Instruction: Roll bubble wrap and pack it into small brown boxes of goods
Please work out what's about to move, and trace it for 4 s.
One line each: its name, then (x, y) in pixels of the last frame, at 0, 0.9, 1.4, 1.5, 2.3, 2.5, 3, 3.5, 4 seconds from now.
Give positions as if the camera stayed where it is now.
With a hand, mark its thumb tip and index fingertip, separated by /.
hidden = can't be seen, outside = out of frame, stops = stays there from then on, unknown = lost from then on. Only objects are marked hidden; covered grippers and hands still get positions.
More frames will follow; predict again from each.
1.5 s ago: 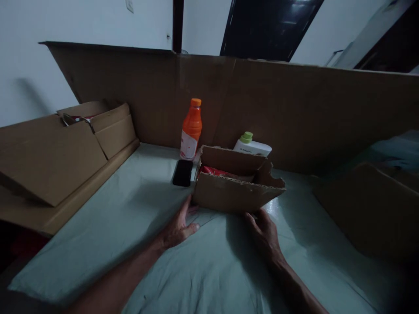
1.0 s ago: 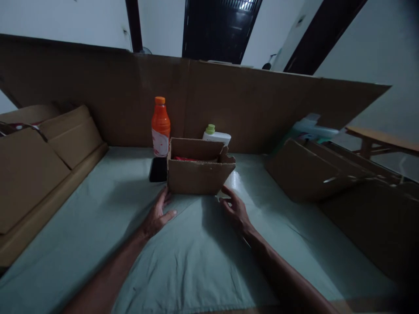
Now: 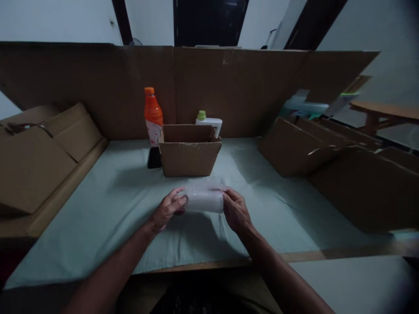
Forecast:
clear bubble wrap sheet: (204, 197) (226, 174) (228, 201) (228, 201) (228, 201) (228, 201) (228, 201) (228, 201) (227, 207)
clear bubble wrap sheet: (204, 201) (185, 227) (180, 225) (181, 227) (210, 216) (206, 229) (200, 226) (195, 220) (192, 221)
left hand: (186, 195)/(185, 188) (192, 208)/(189, 210) (169, 225)/(169, 208) (170, 226)/(171, 209) (185, 209)/(187, 206) (198, 218)/(198, 214) (185, 211)/(182, 213) (192, 198)/(185, 193) (184, 210)/(185, 198)
right hand: (218, 191)/(214, 190) (248, 168)/(245, 169) unknown

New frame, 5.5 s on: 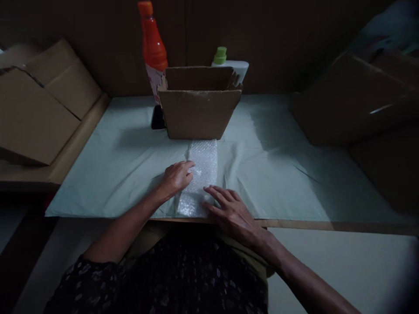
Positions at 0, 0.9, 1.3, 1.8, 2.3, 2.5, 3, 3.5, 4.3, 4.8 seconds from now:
small brown box with red packets: (198, 105) (198, 105) (198, 105) (198, 105) (198, 105) (198, 105) (198, 105) (198, 105) (205, 105) (191, 149)
clear bubble wrap sheet: (201, 174) (203, 166) (200, 167) (199, 170) (196, 175) (195, 172) (194, 188) (201, 183) (214, 191) hidden
clear bubble wrap sheet: (195, 194) (202, 179) (200, 178) (200, 178) (197, 179) (196, 176) (194, 189) (201, 183) (214, 192) hidden
left hand: (190, 173)/(195, 165) (193, 185)/(197, 168) (192, 195)/(201, 184) (193, 185)/(197, 176) (189, 184)/(192, 172) (185, 179)/(182, 167) (195, 188)/(193, 179) (197, 180)/(195, 179) (178, 105)/(187, 107) (152, 178)/(168, 172)
right hand: (216, 211)/(203, 205) (216, 200)/(209, 193) (212, 192)/(201, 190) (210, 193)/(203, 187) (208, 195)/(203, 185) (205, 186)/(200, 180) (206, 190)/(206, 178) (207, 187)/(207, 178) (223, 190)/(220, 188) unknown

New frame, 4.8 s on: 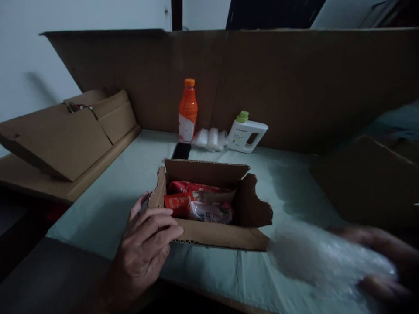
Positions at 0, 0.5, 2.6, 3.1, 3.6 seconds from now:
small brown box with red packets: (209, 208) (205, 212) (263, 222) (368, 267) outside
left hand: (165, 233)/(184, 233) (165, 240)/(174, 231) (210, 228)/(204, 214) (281, 248)/(278, 218) (309, 296)/(327, 290)

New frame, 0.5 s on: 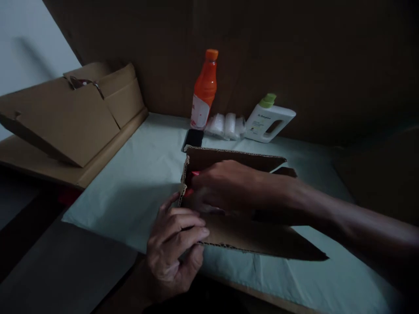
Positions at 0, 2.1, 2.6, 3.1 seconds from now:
small brown box with red packets: (242, 214) (290, 221) (406, 273) outside
left hand: (197, 243)/(209, 235) (232, 224)/(223, 209) (307, 248)/(303, 216) (328, 292)/(348, 288)
right hand: (204, 197)/(200, 199) (327, 282)/(356, 236) unknown

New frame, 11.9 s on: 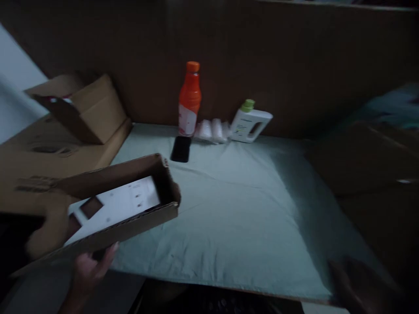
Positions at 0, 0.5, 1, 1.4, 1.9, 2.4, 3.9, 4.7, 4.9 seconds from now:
small brown box with white carton: (105, 212) (120, 206) (191, 190) (241, 169) (244, 169) (244, 169) (245, 144) stops
clear bubble wrap sheet: (217, 130) (217, 130) (217, 130) (217, 130) (217, 130) hidden (283, 176) (255, 216) (250, 227)
left hand: (116, 241)/(113, 237) (118, 240)/(113, 232) (168, 224)/(161, 213) (209, 189)/(202, 173) (207, 190)/(201, 177) (205, 190)/(199, 177) (210, 175)/(204, 161) (250, 210)/(238, 200) (253, 218)/(243, 208)

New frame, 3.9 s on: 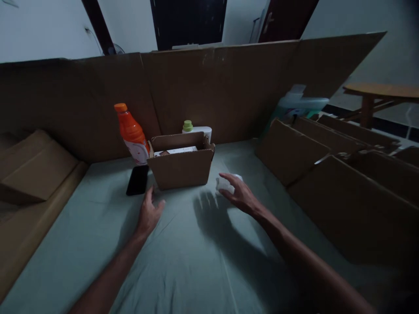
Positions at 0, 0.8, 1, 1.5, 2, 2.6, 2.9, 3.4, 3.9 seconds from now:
clear bubble wrap sheet: (227, 182) (201, 234) (198, 249) (201, 222) (195, 239) (194, 235) (192, 237) (192, 234) (192, 245)
left hand: (162, 199)/(156, 186) (183, 234)/(185, 221) (190, 241)/(189, 229) (195, 260)/(194, 248) (186, 278)/(178, 243) (183, 281)/(188, 260) (180, 272)/(183, 276) (178, 262)/(179, 257) (181, 274)/(187, 261)
right hand: (220, 190)/(216, 175) (210, 222)/(210, 222) (204, 226)/(205, 225) (211, 198)/(212, 197) (209, 205)/(208, 196) (220, 269)/(202, 250) (208, 263)/(201, 246) (204, 276)/(195, 268) (207, 272)/(200, 264)

